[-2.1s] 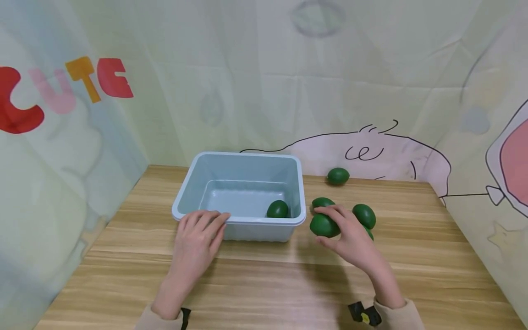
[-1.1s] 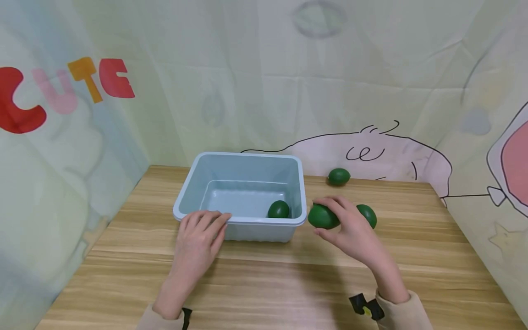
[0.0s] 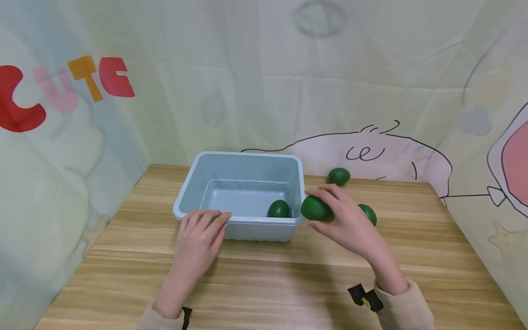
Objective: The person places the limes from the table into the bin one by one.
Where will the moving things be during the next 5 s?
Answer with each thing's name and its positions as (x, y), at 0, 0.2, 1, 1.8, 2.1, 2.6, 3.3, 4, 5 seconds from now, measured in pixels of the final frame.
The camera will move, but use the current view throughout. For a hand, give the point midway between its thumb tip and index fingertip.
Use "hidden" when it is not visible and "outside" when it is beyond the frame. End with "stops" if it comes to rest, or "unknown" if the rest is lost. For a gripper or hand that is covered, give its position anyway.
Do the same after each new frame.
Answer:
green lime: (316, 208) (313, 207) (300, 203) (291, 200) (288, 199) (283, 197) (274, 192) (268, 187) (267, 187)
right hand: (296, 207) (293, 206) (282, 203) (273, 200) (270, 200) (264, 197) (258, 192) (252, 188) (252, 188)

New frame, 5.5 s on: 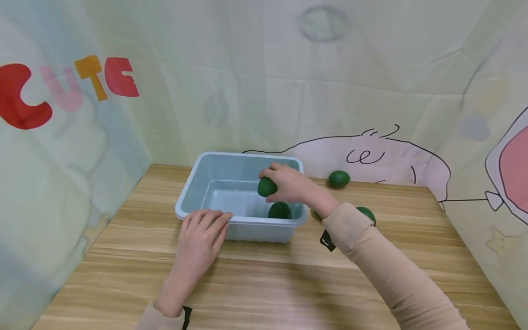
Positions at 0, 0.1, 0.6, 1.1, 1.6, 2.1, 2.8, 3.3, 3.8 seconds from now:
green lime: (268, 187) (268, 187) (266, 188) (268, 193) (235, 212) stops
right hand: (253, 189) (252, 190) (251, 191) (253, 191) (256, 192) (256, 192) (258, 190) (262, 191) (269, 193)

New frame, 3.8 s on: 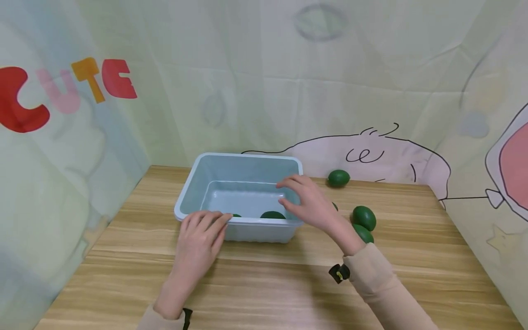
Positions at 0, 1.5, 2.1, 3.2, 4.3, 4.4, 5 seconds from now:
right hand: (268, 193) (294, 198) (308, 205) (327, 215) (337, 226) stops

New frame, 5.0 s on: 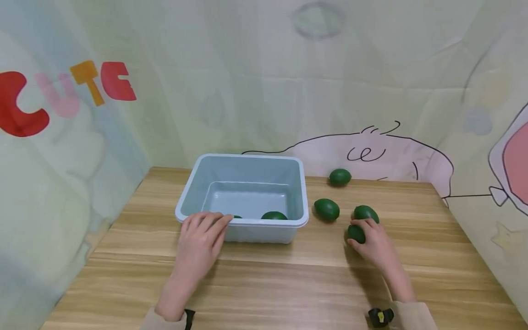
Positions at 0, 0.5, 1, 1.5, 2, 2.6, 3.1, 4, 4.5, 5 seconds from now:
green lime: (357, 235) (355, 236) (355, 236) (355, 237) (356, 237) (355, 238) (355, 237) (354, 229) (350, 222) (342, 214)
right hand: (339, 229) (337, 231) (337, 231) (337, 231) (338, 233) (337, 233) (336, 232) (334, 223) (330, 217) (323, 210)

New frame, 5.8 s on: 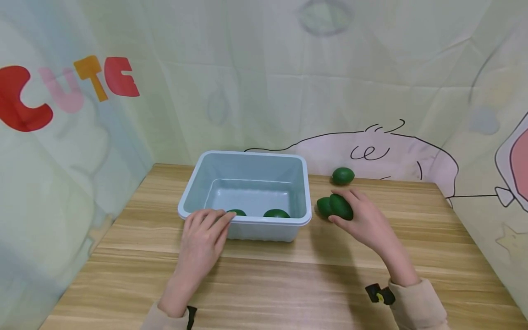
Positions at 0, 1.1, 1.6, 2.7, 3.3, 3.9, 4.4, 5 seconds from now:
green lime: (341, 207) (334, 202) (327, 198) (309, 192) (297, 191) (286, 191) (279, 192) (273, 193)
right hand: (320, 203) (312, 198) (305, 195) (288, 191) (278, 190) (268, 192) (261, 195) (258, 196)

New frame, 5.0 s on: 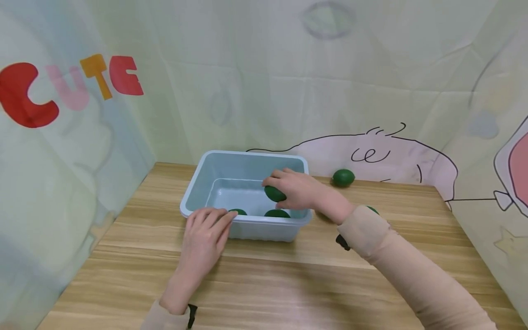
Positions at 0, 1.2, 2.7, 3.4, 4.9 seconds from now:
right hand: (260, 196) (267, 187) (273, 188) (279, 184) (306, 187)

